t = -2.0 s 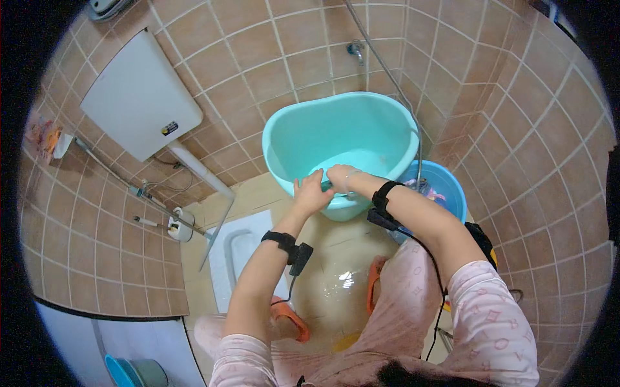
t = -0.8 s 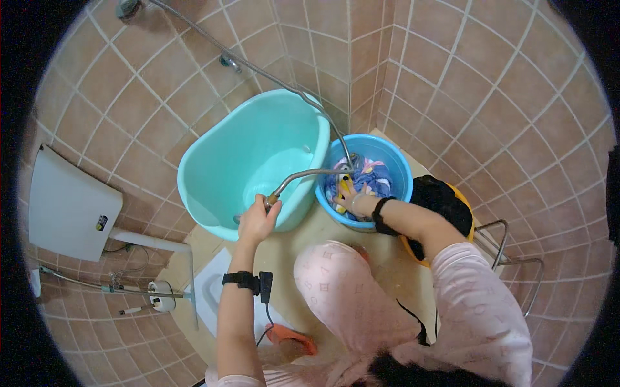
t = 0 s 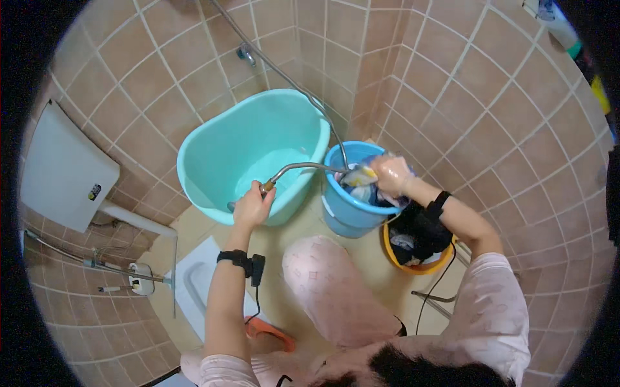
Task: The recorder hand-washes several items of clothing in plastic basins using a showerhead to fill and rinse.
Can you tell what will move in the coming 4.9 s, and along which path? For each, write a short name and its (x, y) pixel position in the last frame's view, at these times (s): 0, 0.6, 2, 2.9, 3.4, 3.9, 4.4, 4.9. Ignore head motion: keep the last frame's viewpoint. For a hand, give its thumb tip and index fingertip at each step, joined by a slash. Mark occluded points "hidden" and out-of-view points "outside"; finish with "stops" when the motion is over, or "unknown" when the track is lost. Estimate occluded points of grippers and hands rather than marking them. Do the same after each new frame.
chrome handheld showerhead: (245, 200) (245, 203) (246, 197) (242, 200) (247, 197) (242, 200) (230, 208) (230, 192)
blue and yellow cartoon-print cloth: (368, 184) (384, 163) (327, 181) (328, 160) (286, 148) (311, 159) (287, 156) (262, 171)
left hand: (274, 191)/(261, 191) (274, 192)/(262, 193) (265, 199)/(264, 196) (262, 201)/(262, 198) (268, 198)/(267, 195) (269, 199)/(262, 196) (261, 199)/(260, 196) (258, 191)/(258, 185)
right hand: (381, 177)/(378, 172) (421, 63)/(413, 53) (363, 186)/(364, 171) (366, 119)/(362, 119) (240, 122)/(242, 101) (337, 149)/(340, 149) (300, 115)/(309, 111) (264, 148)/(259, 135)

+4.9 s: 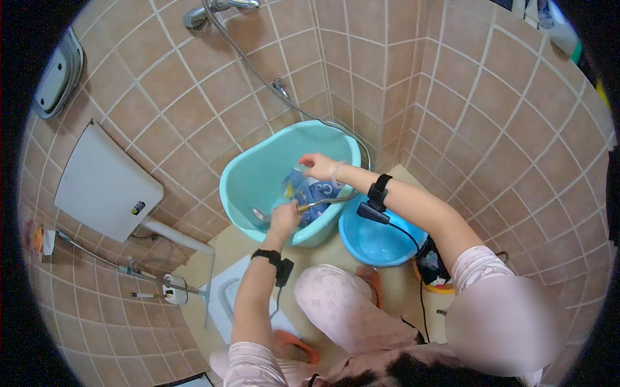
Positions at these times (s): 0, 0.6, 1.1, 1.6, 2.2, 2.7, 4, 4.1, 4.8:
chrome handheld showerhead: (270, 214) (246, 177) (278, 164) (302, 192) (301, 193) (281, 199) (267, 201) (269, 201) (275, 159)
left hand: (296, 214)/(296, 208) (293, 183)/(294, 170) outside/(123, 385) unknown
right hand: (302, 176)/(297, 164) (297, 187)/(297, 164) (308, 185)/(312, 176) (317, 185)/(313, 181) (316, 185)/(314, 181) (304, 194)/(304, 192) (303, 206)/(305, 197) (301, 209)/(304, 198) (294, 212)/(299, 200)

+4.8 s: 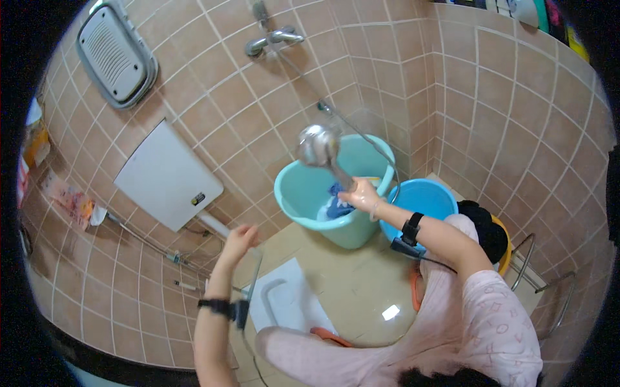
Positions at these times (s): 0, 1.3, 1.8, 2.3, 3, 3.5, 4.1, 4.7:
chrome handheld showerhead: (325, 155) (370, 147) (340, 165) (411, 176) (399, 158) (328, 223) (332, 254) (320, 287)
blue plastic bucket: (419, 213) (419, 213) (419, 213) (417, 217) (400, 238) (351, 290) (333, 294) (332, 303)
left hand: (256, 228)/(258, 231) (321, 103)/(317, 104) (319, 152)/(336, 163) (376, 201)/(378, 210) (368, 255)/(366, 253) (323, 314)/(320, 312) (303, 313)/(299, 316) (302, 294)/(306, 290)
right hand: (340, 195)/(344, 189) (370, 178)/(374, 178) (342, 205)/(349, 200) (415, 206)/(418, 198) (417, 181)/(417, 178) (352, 248)/(352, 243) (359, 267)/(354, 264) (349, 287)/(348, 284)

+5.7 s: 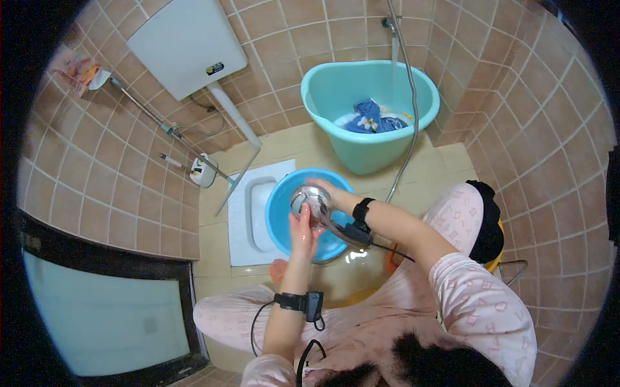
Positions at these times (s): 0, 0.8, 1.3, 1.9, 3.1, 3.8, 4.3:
chrome handheld showerhead: (317, 209) (329, 212) (314, 192) (320, 205) (430, 103) (418, 97) (402, 99)
blue plastic bucket: (310, 217) (311, 216) (311, 219) (311, 218) (315, 102) (341, 87) (304, 115)
left hand: (306, 205)/(305, 205) (296, 204)/(312, 196) (364, 234)/(349, 226) (346, 246)/(346, 234) (309, 52)/(308, 59) (368, 73)/(365, 73) (262, 139)/(270, 141)
right hand: (306, 181)/(300, 191) (348, 222)/(345, 214) (330, 205)/(328, 197) (340, 212)/(335, 202) (434, 124)/(437, 119) (424, 118)/(425, 114) (395, 120)/(396, 118)

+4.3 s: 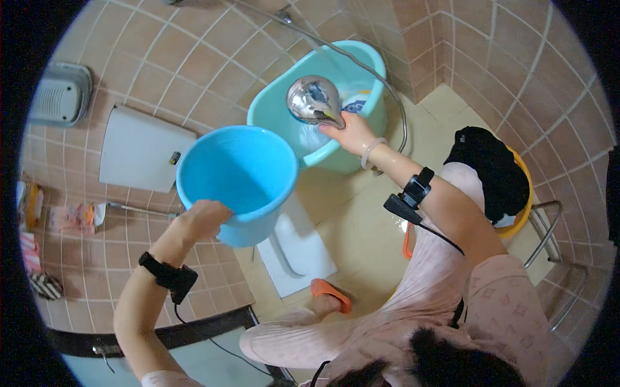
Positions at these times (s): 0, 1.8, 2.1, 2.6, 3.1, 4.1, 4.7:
chrome handheld showerhead: (318, 104) (266, 146) (313, 95) (348, 69) (341, 74) (343, 99) (331, 111)
blue plastic bucket: (239, 182) (259, 218) (241, 200) (250, 154) (255, 150) (253, 288) (290, 228)
left hand: (217, 225)/(226, 221) (206, 231)/(214, 223) (197, 160)/(203, 160) (263, 95)/(261, 97) (274, 97)/(272, 98) (229, 294)/(230, 286) (283, 263)/(282, 259)
right hand: (320, 133)/(325, 125) (285, 165)/(288, 159) (324, 123)/(327, 117) (358, 95)/(359, 89) (355, 98)/(357, 96) (349, 124)/(357, 122) (330, 130)/(339, 119)

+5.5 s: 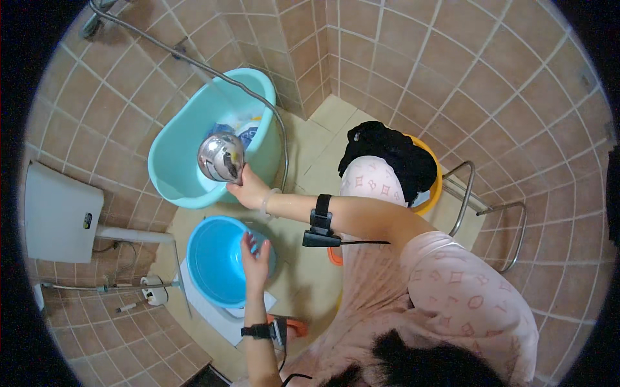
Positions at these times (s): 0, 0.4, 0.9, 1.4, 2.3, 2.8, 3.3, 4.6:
chrome handheld showerhead: (225, 161) (235, 168) (262, 185) (269, 206) (298, 221) (304, 223) (287, 230) (269, 46)
black garment: (392, 157) (392, 157) (378, 154) (393, 143) (180, 216) (238, 255) stops
left hand: (267, 243)/(249, 234) (270, 207)/(262, 204) (280, 223)/(274, 225) (284, 238)/(278, 241) (305, 253)/(298, 253) (306, 257)/(299, 255) (293, 263)/(289, 265) (271, 89)/(260, 88)
right hand: (227, 185)/(238, 166) (241, 198)/(249, 182) (388, 175)/(392, 140) (411, 128)/(405, 116) (195, 206)/(185, 178) (304, 110)/(303, 96) (407, 168)/(418, 157) (255, 88)/(258, 84)

